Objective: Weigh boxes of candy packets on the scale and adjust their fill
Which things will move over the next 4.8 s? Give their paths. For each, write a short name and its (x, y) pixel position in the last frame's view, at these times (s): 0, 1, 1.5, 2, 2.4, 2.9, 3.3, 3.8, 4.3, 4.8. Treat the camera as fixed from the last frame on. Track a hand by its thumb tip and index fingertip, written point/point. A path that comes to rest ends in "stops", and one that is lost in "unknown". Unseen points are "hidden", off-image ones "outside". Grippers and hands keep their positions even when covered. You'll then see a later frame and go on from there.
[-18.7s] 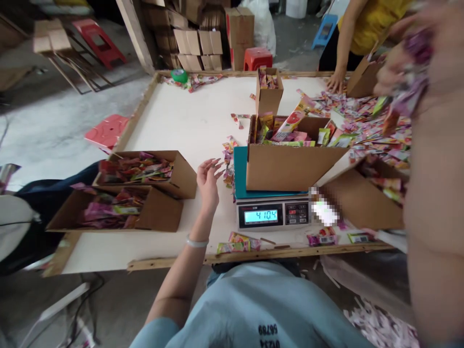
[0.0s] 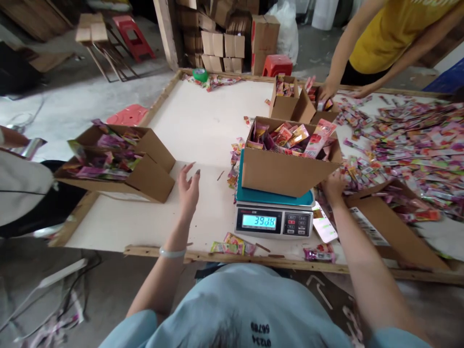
cardboard candy box: (289, 158) (289, 158) (289, 158) (289, 158) (200, 181) (97, 221) (101, 204) stops
cardboard candy box: (316, 104) (316, 104) (316, 104) (316, 104) (316, 104) (316, 104) (310, 117) (325, 127) (322, 128) (284, 165)
handful of candy packets: (344, 177) (318, 116) (396, 137) (331, 119) (222, 137) (127, 188) (312, 108) (340, 154) (378, 161) (352, 177)
left hand: (198, 173)/(193, 165) (196, 174)/(192, 167) (194, 178)/(189, 172) (238, 180)/(233, 168) (178, 208)/(185, 201) (76, 234)/(83, 233) unknown
right hand: (321, 177)/(326, 175) (319, 105)/(325, 90) (414, 120)/(398, 127) (330, 121)/(317, 127) (210, 139)/(215, 143) (111, 177)/(122, 188) (295, 110)/(312, 107) (329, 144)/(332, 158) (346, 147)/(358, 165) (321, 173)/(339, 150)

